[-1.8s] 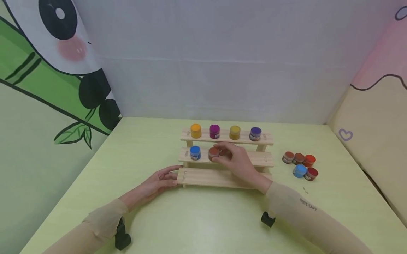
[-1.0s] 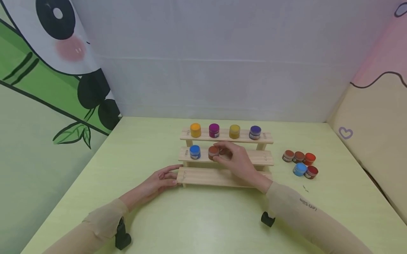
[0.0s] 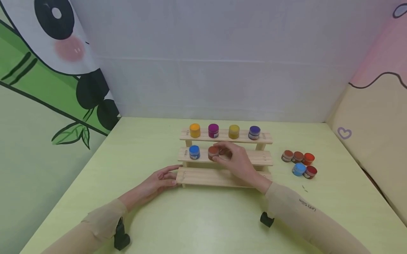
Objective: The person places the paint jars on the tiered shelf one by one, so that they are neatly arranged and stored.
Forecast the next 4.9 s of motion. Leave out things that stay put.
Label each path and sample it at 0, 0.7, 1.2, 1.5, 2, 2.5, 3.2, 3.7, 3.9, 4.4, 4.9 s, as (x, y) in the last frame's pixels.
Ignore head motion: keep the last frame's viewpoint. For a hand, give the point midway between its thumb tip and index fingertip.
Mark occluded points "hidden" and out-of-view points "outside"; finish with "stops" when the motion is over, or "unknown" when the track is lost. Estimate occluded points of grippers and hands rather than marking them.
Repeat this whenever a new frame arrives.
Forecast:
dark red paint jar: (310, 172) (310, 172) (310, 172) (310, 172) (310, 172) (310, 172) (310, 172) (310, 172) (310, 172) (312, 170) (318, 163)
right hand: (207, 152) (232, 152) (280, 142) (299, 142) (311, 152) (305, 164) (303, 171) (301, 171) (302, 171) (305, 169) (310, 163)

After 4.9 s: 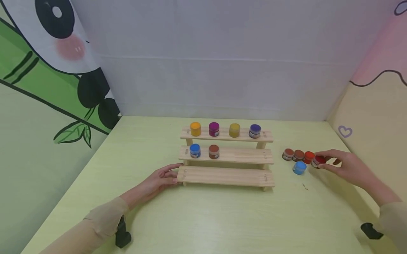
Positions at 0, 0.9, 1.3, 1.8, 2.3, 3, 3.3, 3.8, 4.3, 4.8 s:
dark red paint jar: (318, 162) (310, 150) (292, 145) (263, 145) (244, 147) (237, 150) (236, 151) stops
right hand: (311, 162) (302, 151) (287, 146) (256, 146) (236, 147) (230, 148) (229, 150) stops

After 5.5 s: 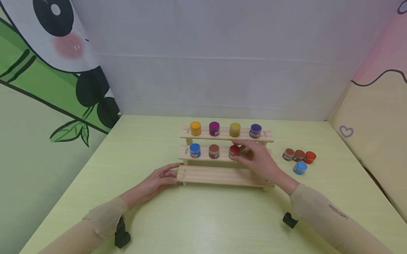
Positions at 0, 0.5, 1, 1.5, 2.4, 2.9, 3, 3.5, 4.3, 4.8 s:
right hand: (228, 150) (239, 149) (257, 148) (274, 149) (289, 156) (292, 160) stops

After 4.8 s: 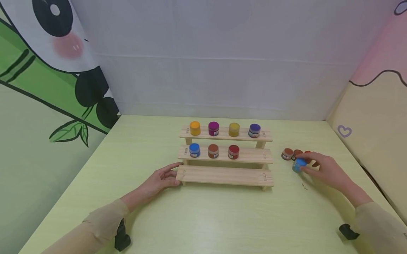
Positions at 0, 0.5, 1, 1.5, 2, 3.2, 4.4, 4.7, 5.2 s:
light blue paint jar: (300, 165) (297, 159) (289, 153) (279, 149) (270, 146) (257, 152) stops
right hand: (292, 163) (289, 158) (283, 152) (273, 148) (263, 145) (250, 150) stops

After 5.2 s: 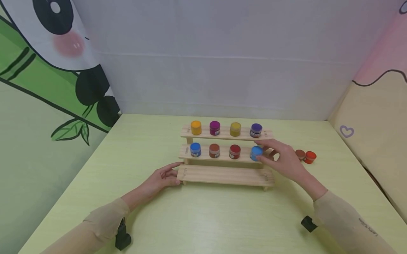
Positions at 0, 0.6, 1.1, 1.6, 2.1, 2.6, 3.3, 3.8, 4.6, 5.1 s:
brown paint jar: hidden hidden (288, 155) (288, 155) (288, 155) (288, 155) (289, 153) (290, 151) (292, 142) (282, 138)
right hand: (250, 150) (260, 145) (274, 140) (281, 140) (282, 144) (282, 149) (281, 152) (283, 150) (284, 141) (275, 137)

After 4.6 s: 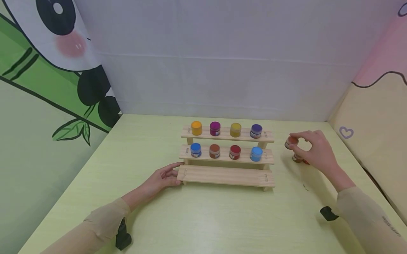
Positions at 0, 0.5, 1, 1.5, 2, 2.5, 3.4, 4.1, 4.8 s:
brown paint jar: (291, 143) (282, 139) (262, 144) (236, 153) (214, 165) (203, 171) (196, 172) stops
right hand: (283, 141) (275, 138) (256, 144) (229, 154) (207, 163) (196, 170) (189, 170) stops

